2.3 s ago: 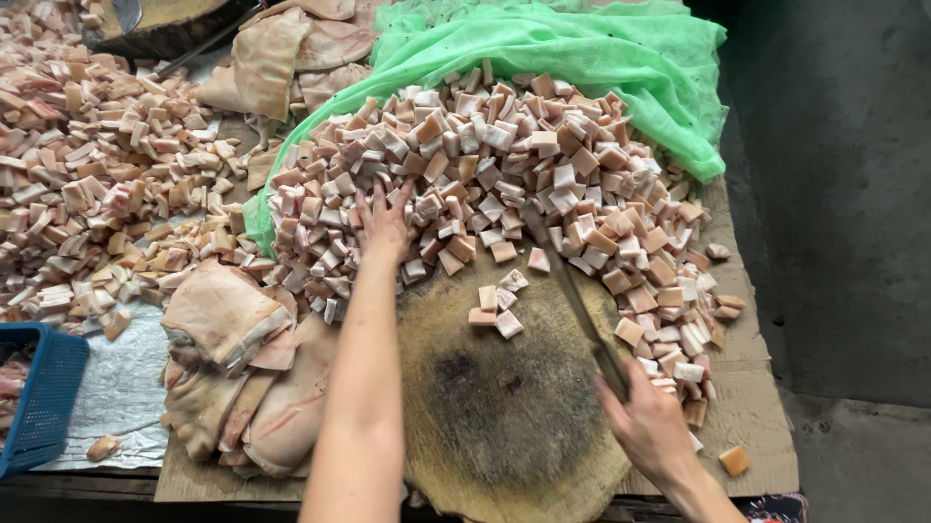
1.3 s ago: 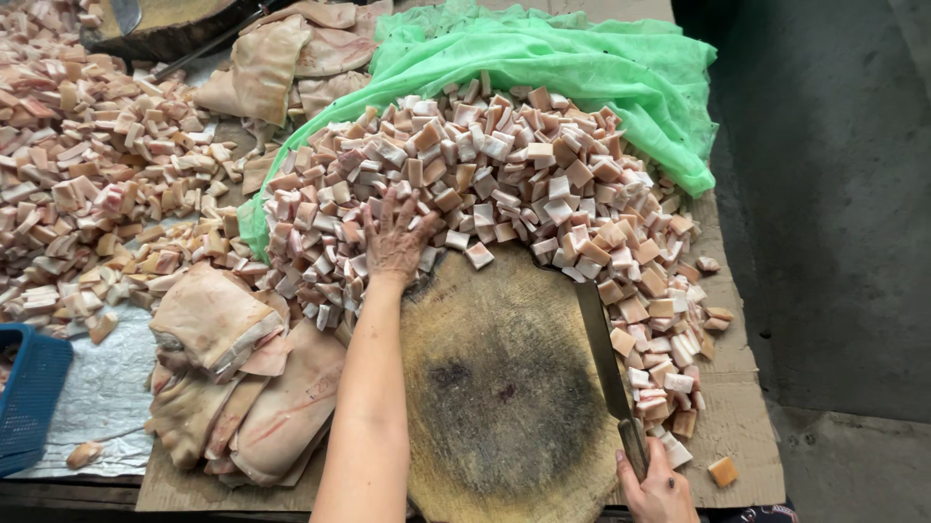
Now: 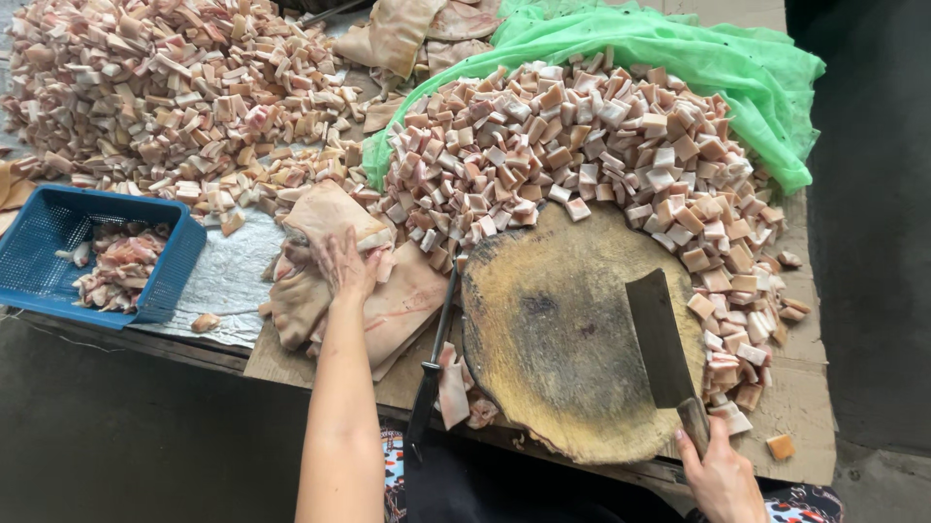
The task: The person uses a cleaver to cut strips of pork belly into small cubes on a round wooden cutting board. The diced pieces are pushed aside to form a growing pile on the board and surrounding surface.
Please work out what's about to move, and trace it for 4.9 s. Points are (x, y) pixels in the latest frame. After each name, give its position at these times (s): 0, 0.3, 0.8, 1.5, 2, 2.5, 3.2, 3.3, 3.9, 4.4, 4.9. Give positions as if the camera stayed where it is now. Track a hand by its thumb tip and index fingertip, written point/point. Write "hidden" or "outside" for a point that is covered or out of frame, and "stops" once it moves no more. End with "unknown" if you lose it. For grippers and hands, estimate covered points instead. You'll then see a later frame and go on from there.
cleaver with wooden handle: (665, 356) (670, 367) (664, 352) (658, 345) (620, 334) (599, 351) (554, 309) (559, 291) (576, 363) (644, 264) (582, 317)
slab of pork belly: (335, 218) (332, 220) (315, 218) (560, 323) (561, 346) (582, 343) (600, 346) (609, 349) (621, 354) (619, 358) (614, 340)
tapered white pork strip: hidden hidden hidden hidden hidden hidden hidden hidden hidden (516, 340) (499, 319)
left hand: (379, 254)/(348, 226) (358, 246)/(355, 219) (287, 199)/(278, 198) (512, 332)/(503, 318) (509, 344)/(490, 327) (522, 328)/(511, 309) (536, 349)/(529, 327) (543, 349)/(535, 328) (532, 351)/(526, 334) (504, 317)/(494, 290) (557, 320)/(545, 302)
right hand: (679, 433)/(704, 417) (683, 449)/(707, 430) (669, 431)/(691, 419) (665, 425)/(685, 414) (639, 432)/(651, 411) (625, 436)/(638, 418) (572, 377)/(591, 370) (573, 362)/(588, 363) (603, 443)/(622, 427) (669, 411)/(679, 391) (601, 390)/(619, 386)

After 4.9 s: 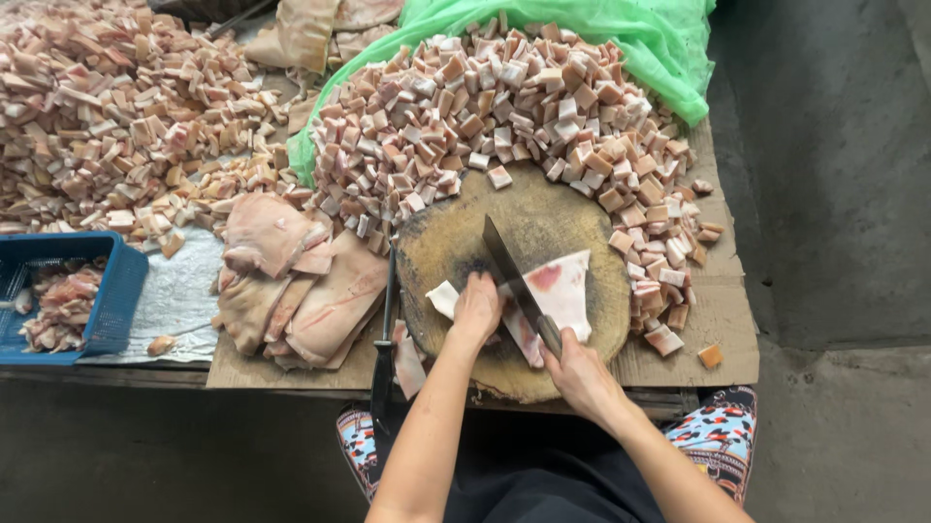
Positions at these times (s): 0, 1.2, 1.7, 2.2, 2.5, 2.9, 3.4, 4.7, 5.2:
cleaver with wooden handle: (516, 283) (544, 321) (659, 186) (553, 265) (553, 262) (581, 290) (573, 319) (541, 290) (539, 247)
slab of pork belly: (547, 299) (564, 305) (564, 305) (568, 299) (567, 295) (579, 296) (579, 296) (545, 310) (551, 320)
pale pork strip: hidden (520, 341) (469, 336) (460, 314) (460, 314) (460, 314) (460, 314) hidden hidden
pale pork strip: hidden hidden hidden hidden hidden (571, 329) (562, 358) (499, 325) (499, 325)
left hand: (504, 293)/(490, 278) (505, 335)/(502, 322) (466, 295)/(458, 270) (546, 306)/(537, 295) (522, 311)/(529, 293) (526, 317)/(536, 304) (491, 344)/(495, 325) (511, 299)/(507, 280) (532, 300)/(527, 294)
right hand: (542, 347)/(560, 341) (575, 393)/(589, 372) (618, 335)/(633, 335) (570, 332)/(588, 329) (575, 327)/(586, 328) (598, 382)/(615, 370) (598, 396)/(611, 384) (568, 356)/(587, 350) (553, 305)/(570, 304)

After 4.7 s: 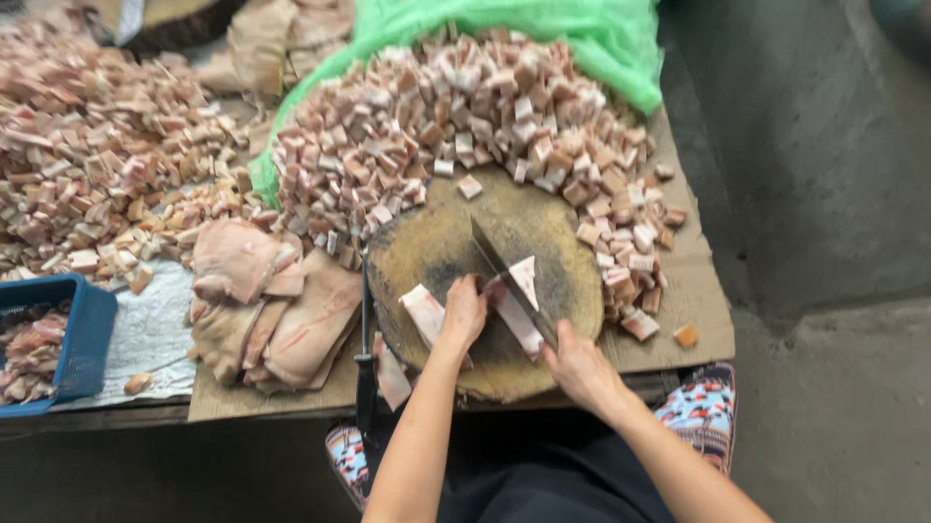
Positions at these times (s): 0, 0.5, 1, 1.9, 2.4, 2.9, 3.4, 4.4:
cleaver with wooden handle: (509, 282) (503, 239) (563, 223) (562, 303) (603, 290) (597, 295) (555, 238) (532, 294)
slab of pork belly: (516, 301) (523, 310) (534, 288) (534, 288) (534, 288) (536, 304) (525, 314) (516, 318)
pork strip with red tip: hidden hidden (523, 330) (432, 316) stops
left hand: (483, 293)/(478, 274) (504, 291)/(499, 287) (499, 309)/(501, 301) (471, 318)/(457, 292) (485, 296)/(468, 271) (513, 293)/(499, 277) (499, 307)/(494, 296) (492, 309)/(487, 307)
right hand: (541, 344)/(560, 335) (522, 295)/(539, 292) (597, 346)/(610, 339) (587, 384)/(596, 375) (614, 370)/(634, 367) (617, 373)/(633, 366) (580, 347)/(593, 334) (566, 362)/(579, 361)

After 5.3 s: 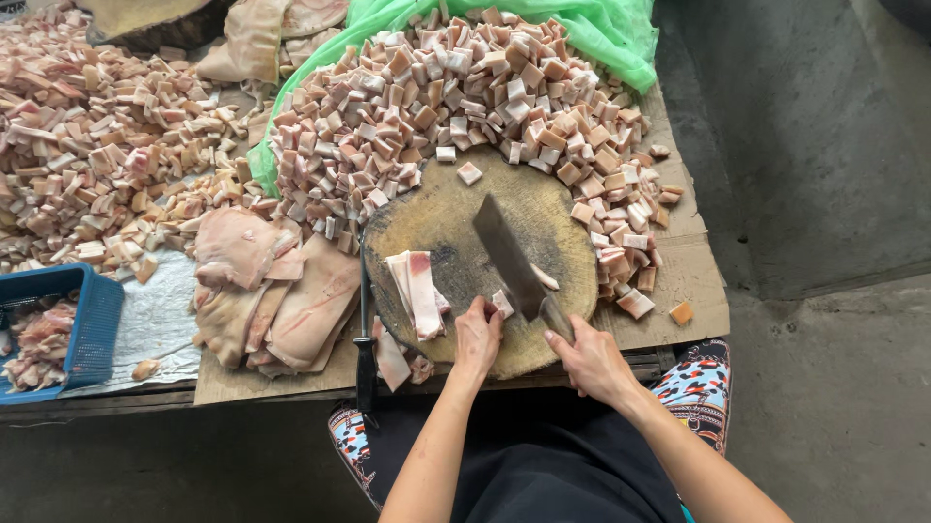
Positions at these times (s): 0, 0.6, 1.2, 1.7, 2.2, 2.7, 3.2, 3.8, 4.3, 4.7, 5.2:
cleaver with wooden handle: (516, 264) (520, 312) (558, 266) (534, 215) (524, 203) (527, 240) (513, 272) (494, 282) (495, 294) (543, 285) (553, 272)
pale pork strip: (399, 285) (399, 285) (399, 285) (399, 285) (399, 285) (399, 285) (399, 285) (399, 285) (399, 285) (387, 273) (482, 272)
pork strip with red tip: (423, 293) (418, 285) (502, 301) (501, 301) (497, 302) (498, 305) (498, 303) (492, 306) hidden hidden hidden
left hand: (499, 310)/(495, 314) (433, 311)/(400, 291) (479, 299)/(475, 291) (473, 310)/(467, 310) (475, 308)/(469, 308) (478, 307)/(473, 305) (485, 302)/(482, 299) (481, 305)/(474, 302) (400, 289)/(382, 281) (409, 292)/(382, 279) (470, 292)/(473, 276)
right hand: (549, 336)/(559, 332) (567, 372)/(579, 365) (581, 338)/(599, 337) (563, 324)/(579, 315) (563, 315)/(576, 301) (564, 320)/(578, 322) (548, 340)/(562, 331) (528, 348)/(549, 343) (543, 367)/(554, 352) (581, 349)/(594, 340) (579, 340)/(598, 335)

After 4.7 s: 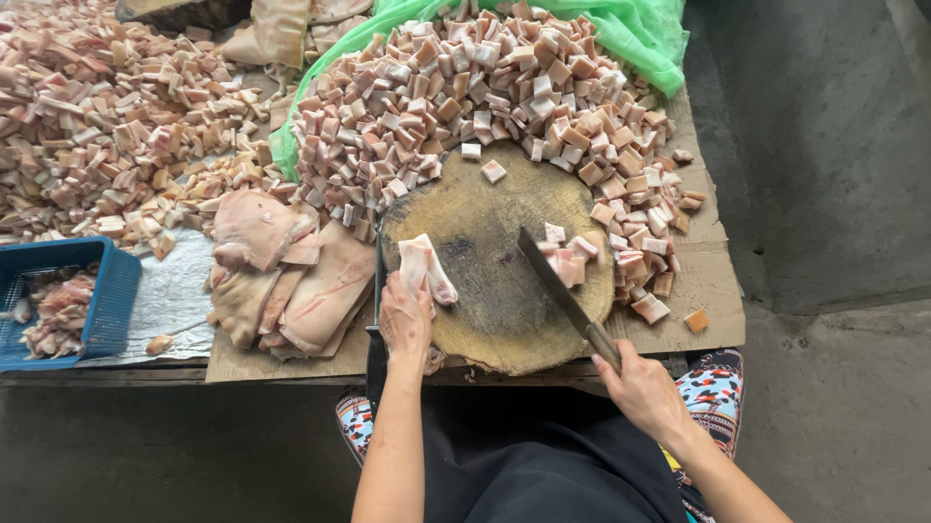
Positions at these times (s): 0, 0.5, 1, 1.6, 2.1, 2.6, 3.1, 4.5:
cleaver with wooden handle: (561, 291) (573, 277) (557, 222) (556, 211) (538, 239) (535, 268) (515, 282) (563, 288)
pale pork strip: hidden (426, 274) (426, 274) (426, 274) (426, 274) (426, 274) (426, 274) (513, 306)
pale pork strip: (413, 270) (506, 275) (524, 304) (526, 304) (524, 306) (517, 313) (506, 310) hidden
left hand: (425, 289)/(399, 274) (488, 293)/(491, 277) (495, 313)/(486, 310) (502, 307)/(494, 308) (505, 304)/(499, 306) (507, 308)/(501, 308) (502, 311)/(495, 311) (485, 316)/(479, 309)
right hand: (598, 358)/(611, 349) (596, 349)/(615, 344) (597, 339)/(608, 324) (588, 333)/(603, 327) (580, 333)/(594, 328) (570, 342)/(578, 332) (552, 356)/(563, 345) (589, 359)/(602, 347)

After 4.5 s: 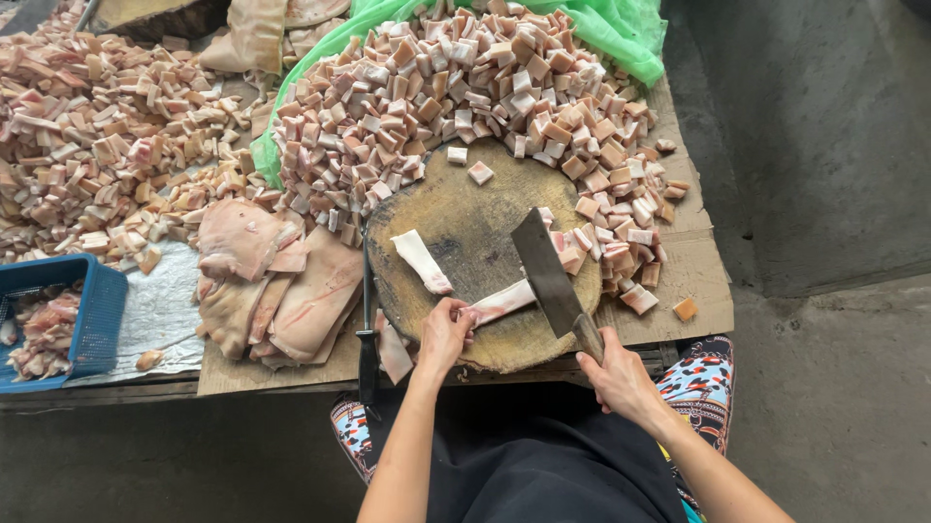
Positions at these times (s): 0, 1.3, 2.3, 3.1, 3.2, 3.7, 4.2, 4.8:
cleaver with wooden handle: (553, 282) (515, 272) (493, 297) (529, 348) (541, 330) (542, 287) (492, 273) (489, 279)
tapered white pork strip: (422, 261) (422, 261) (422, 261) (435, 247) (440, 245) (468, 295) (458, 297) (460, 302)
left hand: (476, 313)/(470, 306) (479, 310)/(475, 313) (481, 309)/(482, 303) (454, 276)/(432, 275) (449, 273)/(435, 274) (448, 305)/(442, 301) (456, 314)/(449, 310) (463, 313)/(454, 311)
right hand: (580, 353)/(593, 340) (551, 336)/(565, 326) (533, 357)/(550, 343) (584, 407)/(594, 387) (589, 389)/(601, 375) (576, 352)/(591, 349) (525, 332)/(544, 321) (525, 342)/(543, 330)

